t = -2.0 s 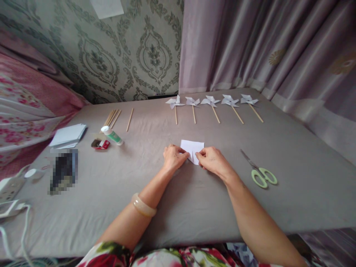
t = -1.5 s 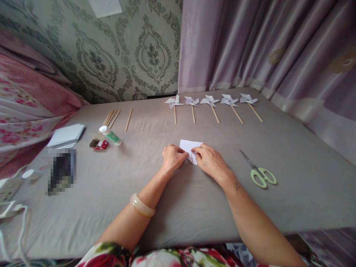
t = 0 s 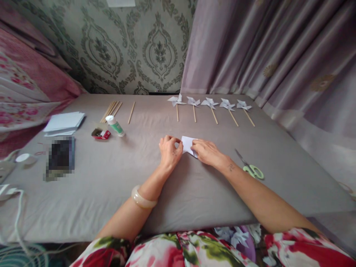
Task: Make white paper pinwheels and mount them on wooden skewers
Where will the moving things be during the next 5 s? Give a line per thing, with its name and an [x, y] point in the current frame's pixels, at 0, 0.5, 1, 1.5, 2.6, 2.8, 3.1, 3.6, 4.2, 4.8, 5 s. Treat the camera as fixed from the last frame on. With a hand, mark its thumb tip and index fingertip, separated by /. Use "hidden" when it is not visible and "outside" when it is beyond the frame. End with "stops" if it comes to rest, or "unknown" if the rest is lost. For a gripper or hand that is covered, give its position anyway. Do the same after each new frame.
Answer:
white paper pinwheel sheet: [189, 146] [190, 147] [192, 147] [186, 144] [185, 143] [186, 142] [186, 141] stops
left hand: [180, 142]/[181, 143] [180, 148]/[181, 149] [193, 162]/[196, 159] [178, 151]/[181, 149] [177, 152]/[182, 151] [179, 152]/[181, 151] [185, 154]/[184, 155] [187, 154]/[186, 154] [188, 155]/[187, 152] stops
right hand: [196, 150]/[191, 152] [195, 148]/[189, 146] [204, 157]/[199, 150] [190, 154]/[187, 150] [187, 151]/[185, 153] [188, 149]/[187, 151] [189, 147]/[188, 149] [190, 144]/[189, 147] [188, 145]/[189, 151] [189, 145]/[189, 148] [189, 145]/[189, 148]

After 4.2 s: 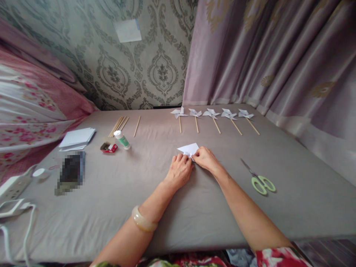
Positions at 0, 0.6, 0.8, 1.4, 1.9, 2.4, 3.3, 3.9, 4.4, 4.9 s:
left hand: [193, 166]/[191, 163] [193, 165]/[192, 163] [193, 166]/[192, 163] [194, 166]/[191, 164] [194, 166]/[191, 163] [194, 165]/[191, 164] [193, 167]/[192, 167] [193, 175]/[193, 178] [189, 167]/[186, 171] [184, 165]/[186, 164]
right hand: [193, 156]/[194, 162] [193, 156]/[194, 159] [193, 156]/[194, 159] [193, 157]/[194, 160] [194, 157]/[194, 159] [194, 157]/[194, 158] [194, 157]/[192, 159] [193, 157]/[193, 161] [198, 151]/[193, 152] [198, 161]/[196, 158]

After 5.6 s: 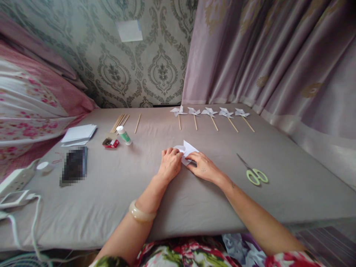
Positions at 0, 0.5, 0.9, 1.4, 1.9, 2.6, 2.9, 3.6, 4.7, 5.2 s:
left hand: [180, 158]/[184, 157] [179, 163]/[185, 159] [181, 163]/[186, 161] [184, 162]/[186, 162] [186, 160]/[186, 163] [186, 161]/[188, 160] [187, 161]/[189, 159] [188, 162]/[189, 160] [194, 165]/[189, 161] [193, 165]/[189, 161]
right hand: [188, 166]/[184, 160] [188, 163]/[186, 164] [191, 164]/[188, 163] [191, 163]/[189, 165] [192, 155]/[191, 158] [191, 154]/[190, 157] [191, 154]/[190, 157] [192, 154]/[191, 157] [193, 154]/[191, 154] [192, 156]/[187, 154]

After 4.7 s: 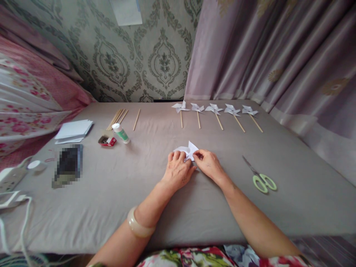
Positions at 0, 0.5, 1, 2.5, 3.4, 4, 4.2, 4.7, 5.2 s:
white paper pinwheel sheet: [189, 152] [188, 152] [187, 152] [189, 153] [188, 158] [191, 159] [194, 164] [193, 159] [190, 158]
green and white glue stick: [121, 133] [121, 133] [121, 133] [121, 133] [120, 137] [138, 126] [191, 140] [210, 142] [198, 149]
left hand: [196, 168]/[190, 163] [195, 168]/[191, 162] [195, 169]/[191, 164] [174, 147]/[176, 155] [125, 143]/[116, 140] [150, 131]/[148, 133] [199, 144]/[191, 145] [191, 162]/[191, 157] [192, 169]/[187, 165]
right hand: [195, 155]/[192, 155] [194, 157]/[189, 155] [194, 158]/[189, 159] [204, 148]/[197, 147] [196, 168]/[188, 169] [199, 154]/[195, 151] [207, 152]/[198, 145] [224, 139]/[219, 142] [195, 148]/[197, 144]

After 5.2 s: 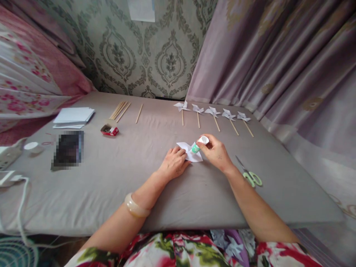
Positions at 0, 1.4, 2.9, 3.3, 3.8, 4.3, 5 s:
green and white glue stick: [199, 145] [190, 145] [190, 144] [190, 146] [213, 135] [212, 141] [225, 141]
left hand: [191, 162]/[187, 160] [190, 162]/[187, 160] [189, 163]/[187, 160] [189, 162]/[187, 160] [189, 162]/[186, 161] [187, 160]/[187, 158] [185, 158]/[188, 153]
right hand: [197, 143]/[199, 140] [188, 146]/[189, 143] [189, 145]/[188, 141] [189, 148]/[186, 144] [216, 128]/[217, 132] [219, 139]/[207, 144] [219, 145]/[221, 143]

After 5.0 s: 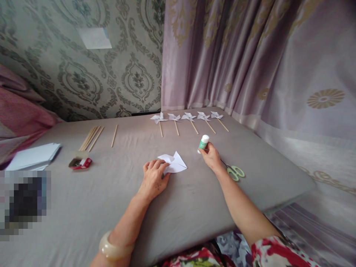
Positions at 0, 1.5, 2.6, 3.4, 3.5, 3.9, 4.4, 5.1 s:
left hand: [168, 172]/[170, 165] [167, 175]/[172, 166] [168, 175]/[174, 168] [168, 175]/[174, 169] [169, 174]/[173, 169] [168, 171]/[170, 168] [161, 165]/[163, 165] [170, 173]/[176, 168]
right hand: [199, 149]/[201, 146] [175, 166]/[174, 165] [175, 167]/[171, 164] [177, 167]/[172, 165] [177, 166]/[172, 167] [174, 164]/[172, 167] [177, 165]/[171, 167] [184, 159]/[181, 161]

